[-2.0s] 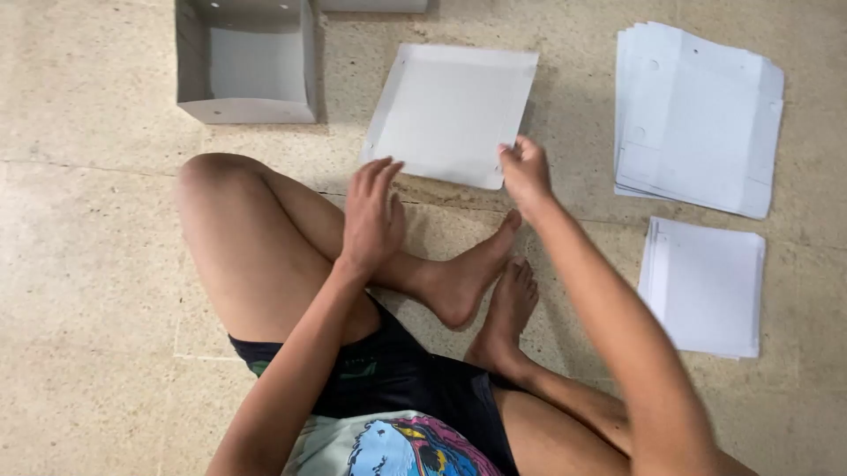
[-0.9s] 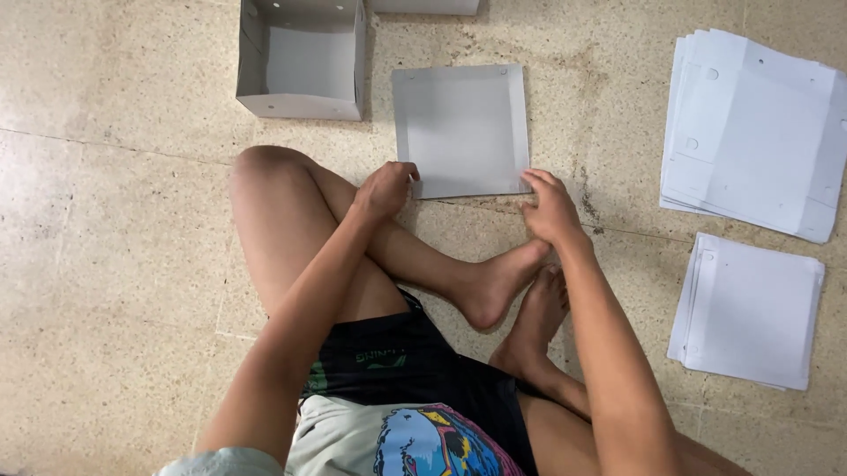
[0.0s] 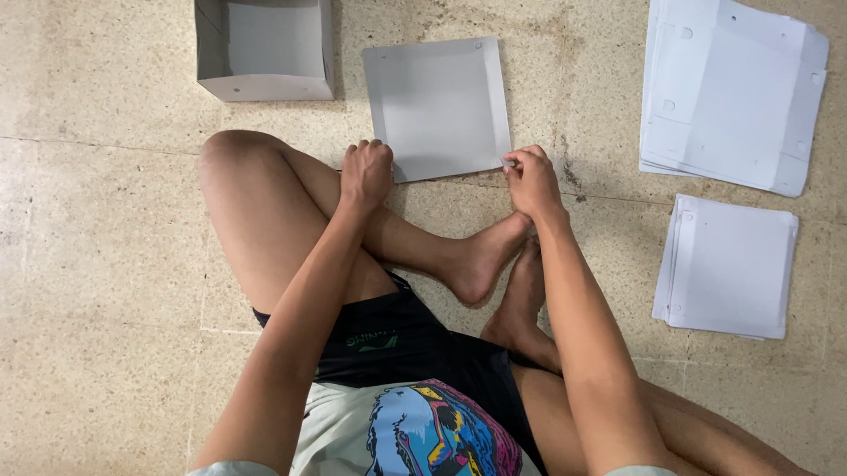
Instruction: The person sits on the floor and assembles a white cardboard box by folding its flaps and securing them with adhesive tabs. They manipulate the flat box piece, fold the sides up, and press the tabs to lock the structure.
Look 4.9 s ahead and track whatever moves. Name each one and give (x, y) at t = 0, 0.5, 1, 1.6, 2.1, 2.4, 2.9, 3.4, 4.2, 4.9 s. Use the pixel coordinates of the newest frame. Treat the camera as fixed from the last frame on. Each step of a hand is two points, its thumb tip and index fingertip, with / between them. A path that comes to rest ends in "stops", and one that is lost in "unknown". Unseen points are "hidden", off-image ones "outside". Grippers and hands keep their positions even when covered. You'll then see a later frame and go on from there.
left hand: (380, 166)/(382, 167) (383, 166)/(384, 169) (378, 170)/(383, 174) (390, 170)/(394, 157) (392, 172)/(402, 169) (407, 181)/(412, 156) (407, 185)/(413, 154) (406, 183)/(414, 154) (417, 203)/(429, 172) (422, 199)/(438, 189)
right hand: (507, 172)/(504, 158) (509, 171)/(509, 168) (504, 177)/(504, 177) (480, 171)/(499, 171) (481, 160)/(505, 153) (483, 154)/(501, 142) (502, 167)/(499, 159) (499, 155)/(501, 156) (515, 144)/(526, 142) (501, 160)/(512, 137)

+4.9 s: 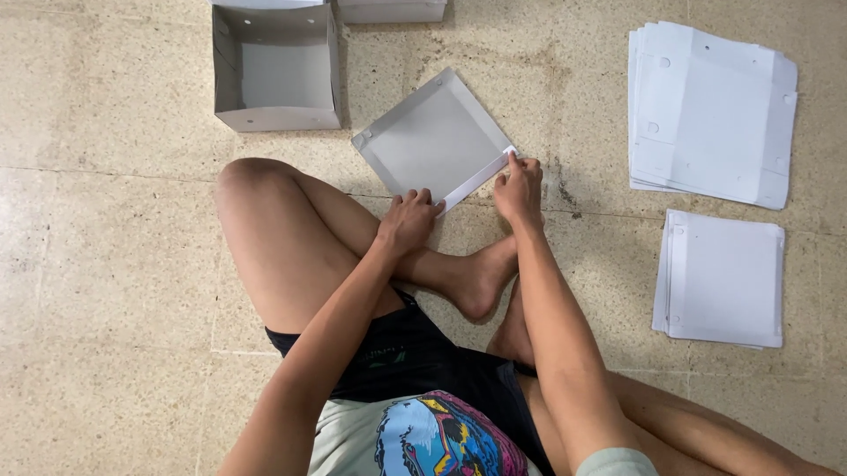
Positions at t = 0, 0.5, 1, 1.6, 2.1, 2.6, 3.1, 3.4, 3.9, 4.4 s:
right hand: (501, 178)/(510, 157) (473, 182)/(473, 177) (447, 209)/(446, 209) (460, 196)/(455, 199) (506, 173)/(505, 177) (472, 184)/(472, 189) (480, 178)/(477, 179) (495, 167)/(497, 166) (454, 190)/(455, 191) (451, 196)/(452, 196)

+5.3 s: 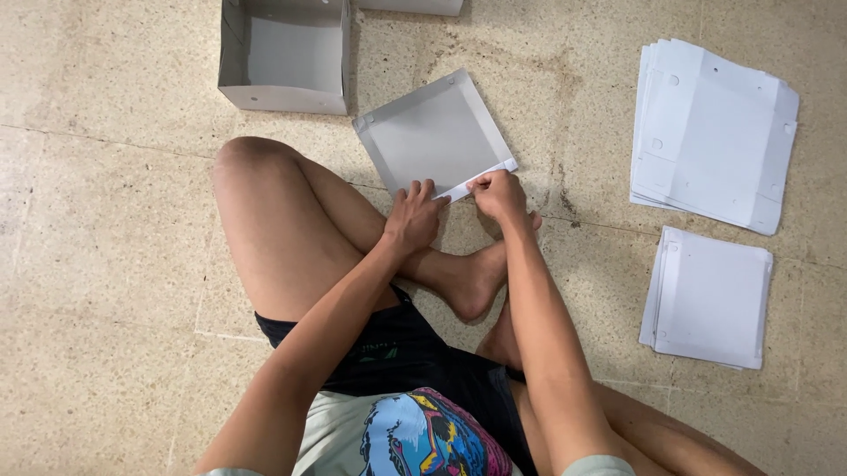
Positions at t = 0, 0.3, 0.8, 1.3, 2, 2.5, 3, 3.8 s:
grey and white cardboard lid sheet: (434, 140) (435, 141) (435, 142) (436, 143) (437, 143) (437, 142) (435, 142) (449, 113)
left hand: (432, 217)/(444, 202) (432, 217)/(445, 202) (432, 217)/(446, 201) (433, 217)/(445, 201) (423, 219)/(451, 202) (421, 218)/(451, 201) (425, 217)/(449, 202) (429, 208)/(428, 171)
right hand: (473, 189)/(467, 187) (515, 177)/(513, 176) (480, 184)/(479, 183) (481, 183)/(483, 185) (516, 172)/(517, 169) (501, 175)/(501, 176) (465, 189)/(466, 190) (471, 182)/(482, 182)

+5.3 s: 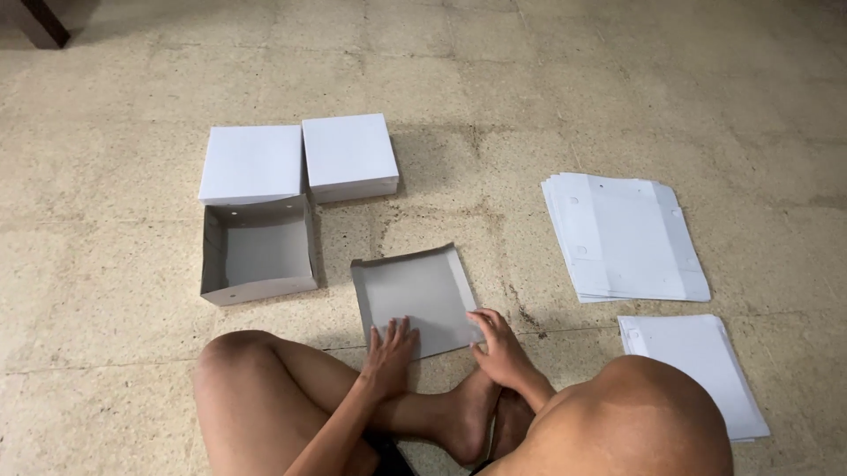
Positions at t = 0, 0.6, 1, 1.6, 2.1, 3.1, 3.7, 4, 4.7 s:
left hand: (408, 373)/(416, 330) (374, 358)/(393, 337) (386, 354)/(392, 347) (375, 352)/(376, 345) (374, 351)/(377, 353) (359, 339)/(364, 341) (359, 348)/(365, 349) (366, 348)/(373, 343) (373, 350)/(372, 352)
right hand: (473, 346)/(469, 313) (461, 374)/(455, 336) (464, 368)/(459, 331) (471, 363)/(472, 338) (473, 358)/(472, 337) (474, 342)/(467, 334) (471, 331)/(472, 327) (473, 334)/(475, 338) (467, 341)/(466, 331)

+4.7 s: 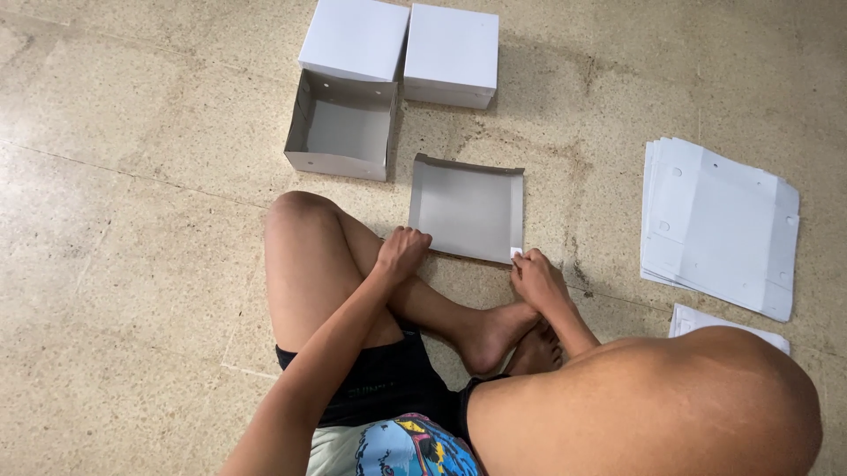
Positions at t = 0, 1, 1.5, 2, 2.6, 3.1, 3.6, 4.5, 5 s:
grey and white cardboard lid sheet: (467, 209) (463, 203) (464, 209) (464, 209) (464, 209) (464, 209) (464, 209) (471, 173) (470, 162)
left hand: (419, 249)/(417, 251) (417, 244)/(423, 238) (435, 447)/(442, 433) (395, 440)/(426, 412) (545, 238)/(572, 300) (569, 212)/(526, 264) (537, 213)/(541, 269) (438, 214)/(441, 209) (443, 206)/(453, 204)
right hand: (511, 270)/(512, 261) (525, 259)/(521, 255) (560, 127)/(565, 151) (527, 111)/(535, 98) (582, 269)/(580, 260) (615, 307)/(610, 305) (579, 323)/(573, 316) (494, 212)/(489, 199) (478, 215)/(469, 193)

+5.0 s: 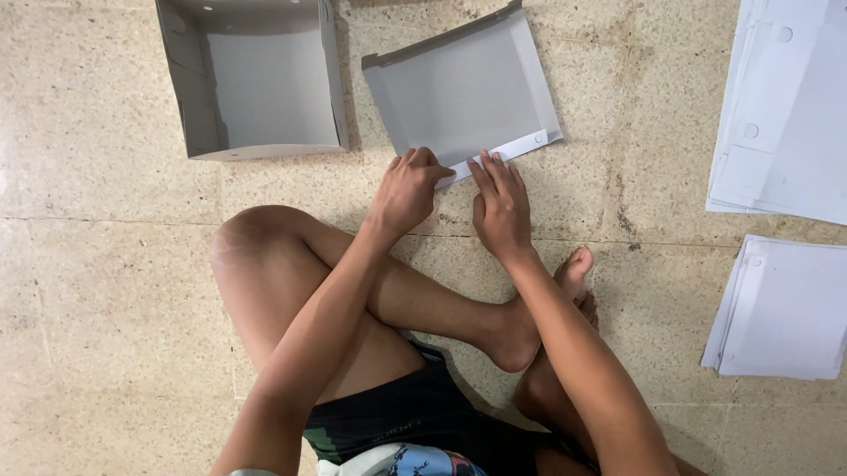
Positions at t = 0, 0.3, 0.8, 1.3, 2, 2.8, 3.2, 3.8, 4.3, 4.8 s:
left hand: (434, 180)/(448, 174) (453, 211)/(465, 187) (463, 217)/(457, 178) (451, 208)/(455, 176) (453, 213)/(457, 177) (460, 211)/(453, 178) (458, 207)/(451, 176) (454, 207)/(452, 176) (424, 194)/(446, 172) (421, 192)/(424, 152)
right hand: (485, 188)/(469, 161) (482, 194)/(467, 163) (481, 190)/(471, 163) (474, 172)/(482, 175) (489, 157)/(494, 160) (517, 147)/(518, 151) (529, 137)/(531, 139) (540, 142)/(550, 114) (535, 134)/(546, 136) (533, 137)/(553, 121)

